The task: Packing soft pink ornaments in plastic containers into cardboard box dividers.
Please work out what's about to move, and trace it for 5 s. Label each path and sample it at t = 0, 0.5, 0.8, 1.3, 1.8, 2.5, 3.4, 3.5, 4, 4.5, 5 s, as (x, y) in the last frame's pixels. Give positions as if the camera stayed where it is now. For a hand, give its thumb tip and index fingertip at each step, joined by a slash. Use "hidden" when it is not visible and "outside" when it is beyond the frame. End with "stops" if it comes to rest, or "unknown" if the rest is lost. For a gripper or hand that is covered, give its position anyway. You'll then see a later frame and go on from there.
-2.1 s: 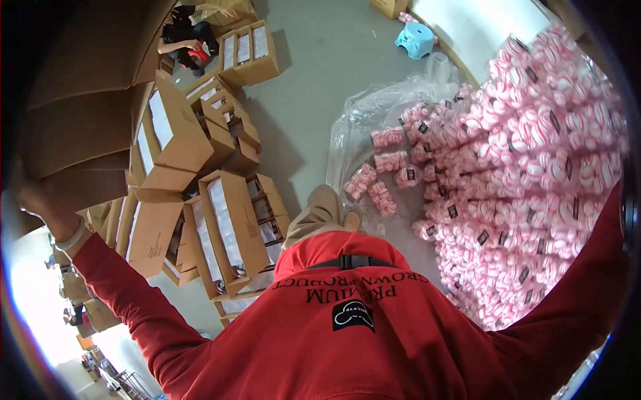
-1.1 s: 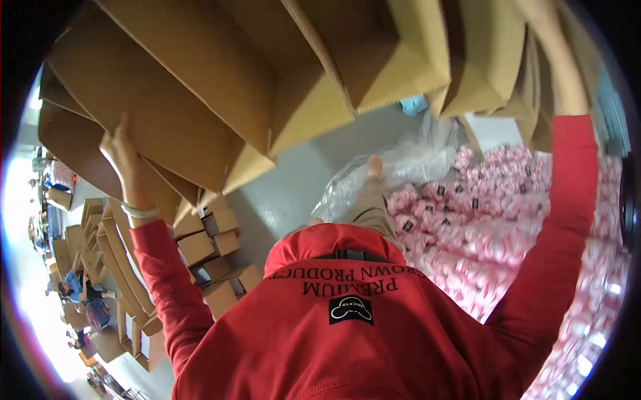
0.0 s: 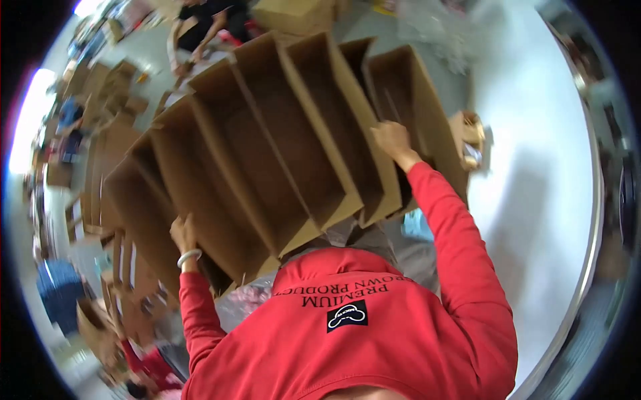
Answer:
bunch of four open cardboard boxes: (205, 180) (264, 229) (298, 230) (322, 242) (325, 205) stops
bunch of four open cardboard boxes: (376, 125) (374, 127) (391, 136) (401, 140) (424, 105) (424, 105) (359, 83) (359, 79) (363, 93) (351, 105) (355, 110)
small blue plastic stool: (418, 225) (418, 225) (418, 225) (418, 225) (418, 225) (434, 271) (405, 272) stops
left hand: (188, 214)/(187, 215) (256, 250)/(254, 256) (285, 259)/(284, 265) (318, 272)/(301, 273) (332, 282)/(297, 286) (338, 268)/(295, 256) (252, 257)/(234, 246) (252, 254)/(235, 242) (250, 268)/(234, 257) (223, 316)/(210, 308) (236, 295)/(221, 284)
right hand: (371, 130)/(380, 134) (392, 129)/(398, 128) (408, 135)/(416, 134) (426, 152)/(427, 142) (492, 178)/(490, 176) (479, 174)/(479, 176) (366, 117)/(360, 111) (360, 123)/(357, 118) (395, 105)/(388, 95) (454, 95)/(469, 80) (413, 89)/(411, 87)

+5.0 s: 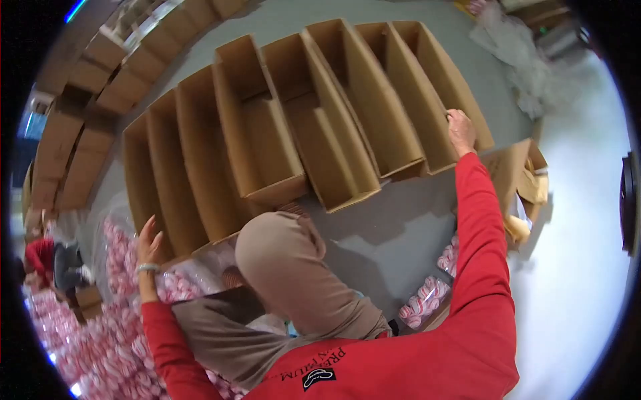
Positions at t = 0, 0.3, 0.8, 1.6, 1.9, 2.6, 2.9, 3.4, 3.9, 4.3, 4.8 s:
bunch of four open cardboard boxes: (208, 152) (208, 152) (208, 152) (216, 161) (209, 171) (228, 153) (206, 161) (209, 156) (208, 165) stops
bunch of four open cardboard boxes: (379, 108) (391, 94) (408, 100) (436, 106) stops
clear plastic sheet: (120, 245) (120, 245) (120, 245) (120, 245) (120, 245) (120, 245) (120, 245) (120, 245) (120, 245) (158, 232) (232, 301)
left hand: (161, 233)/(154, 214) (184, 219)/(173, 203) (204, 211)/(194, 190) (226, 201)/(213, 201) (237, 194)/(226, 194) (248, 183)/(250, 182) (239, 187)/(239, 189) (244, 200)/(228, 180) (249, 296)/(249, 294) (298, 265)/(293, 270) (318, 272)/(294, 273)
right hand: (453, 117)/(452, 114) (427, 99)/(440, 80) (421, 132)/(424, 130) (365, 103)/(371, 81) (316, 111)/(333, 90) (320, 128)/(320, 123) (302, 118)/(301, 113) (269, 131)/(269, 116) (262, 142)/(255, 124) (288, 217)/(258, 197) (272, 160)/(256, 157)

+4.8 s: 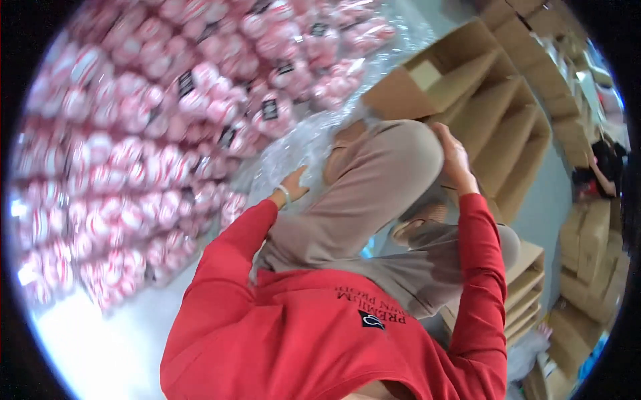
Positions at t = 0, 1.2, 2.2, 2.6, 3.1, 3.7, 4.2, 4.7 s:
bunch of four open cardboard boxes: (471, 115) (471, 115) (460, 107) (481, 141) (467, 124) (468, 133) stops
clear tub of pink striped ornaments: (339, 84) (339, 84) (339, 84) (339, 84) (339, 84) (339, 84) (339, 84) (333, 69)
clear plastic sheet: (325, 120) (348, 50) (436, 14) stops
left hand: (308, 189)/(301, 164) (285, 171)/(291, 162) (366, 81)/(356, 51) (382, 94)/(398, 88) (361, 89)/(366, 81) (338, 50)/(347, 38) (302, 110)/(299, 88) (323, 124)/(309, 85)
right hand: (434, 144)/(436, 127) (394, 105)/(400, 98) (447, 165)/(453, 161) (478, 194)/(482, 183) (450, 171)/(454, 160) (458, 160)/(473, 150) (416, 164)/(422, 146) (442, 198)/(444, 175)

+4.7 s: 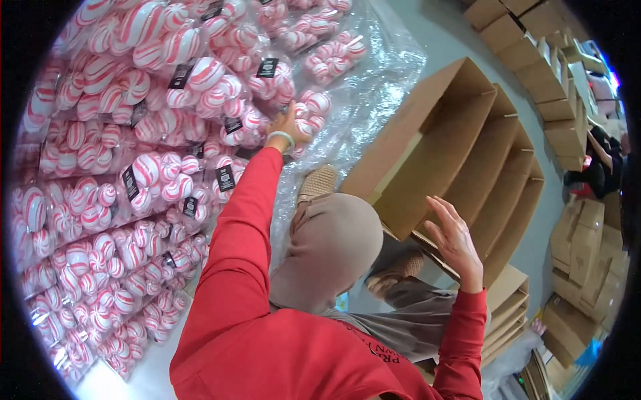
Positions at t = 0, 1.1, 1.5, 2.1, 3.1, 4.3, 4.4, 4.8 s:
clear tub of pink striped ornaments: (309, 114) (324, 113) (338, 105) (416, 159) (428, 194) (387, 181) (425, 187) (396, 173)
clear tub of pink striped ornaments: (335, 57) (335, 57) (335, 57) (335, 57) (322, 68) (247, 85) (311, 108) (277, 75)
left hand: (308, 141)/(291, 100) (281, 129)/(288, 130) (281, 131)/(280, 124) (357, 138)/(380, 98) (307, 126)/(309, 105) (310, 122)/(313, 113) (344, 136)/(348, 124) (292, 90)/(289, 59)
right hand: (431, 225)/(434, 200) (429, 221)/(431, 197) (427, 212)/(429, 189) (469, 194)/(481, 149) (466, 224)/(489, 176) (321, 204)/(320, 183) (344, 212)/(345, 192) (304, 197)/(302, 178)

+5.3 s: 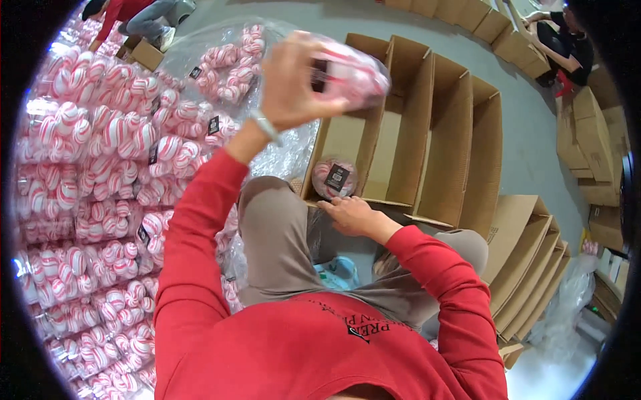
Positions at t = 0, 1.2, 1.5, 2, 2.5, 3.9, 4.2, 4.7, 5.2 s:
clear tub of pink striped ornaments: (346, 74) (337, 153) stops
clear tub of pink striped ornaments: hidden (236, 214) (237, 207) (224, 221) (224, 221) (376, 85) (363, 102) (347, 115) (335, 121)
clear tub of pink striped ornaments: (198, 255) (198, 255) (198, 255) (198, 255) (198, 255) (233, 211) (223, 214) (305, 63) (351, 72)
left hand: (338, 97)/(324, 52) (252, 224)/(237, 211) (261, 194)/(243, 184) (212, 180)/(184, 167) (222, 187)/(199, 181) (251, 214)/(224, 190) (234, 217)/(209, 195) (274, 95)/(251, 40) (342, 99)/(346, 77)
right hand: (335, 225)/(322, 203) (378, 183)/(369, 170) (375, 164)/(369, 155) (290, 129)/(278, 115) (253, 204)/(218, 171) (376, 95)/(395, 56) (355, 115)/(366, 80) (331, 131)/(341, 98) (320, 133)/(333, 102)

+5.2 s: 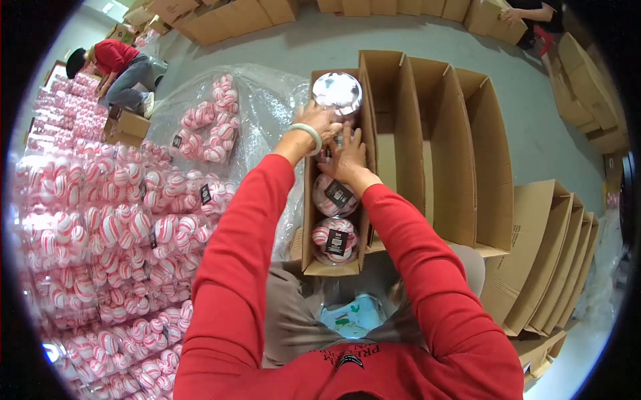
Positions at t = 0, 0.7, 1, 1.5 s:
clear tub of pink striped ornaments: (335, 150) (355, 127) (355, 127) (346, 131)
left hand: (337, 125)/(334, 102) (276, 309)/(270, 300) (295, 328)/(286, 319) (292, 332)/(283, 324)
right hand: (324, 165)/(329, 130) (346, 164)/(357, 136) (342, 124)/(357, 100) (334, 136)/(343, 110)

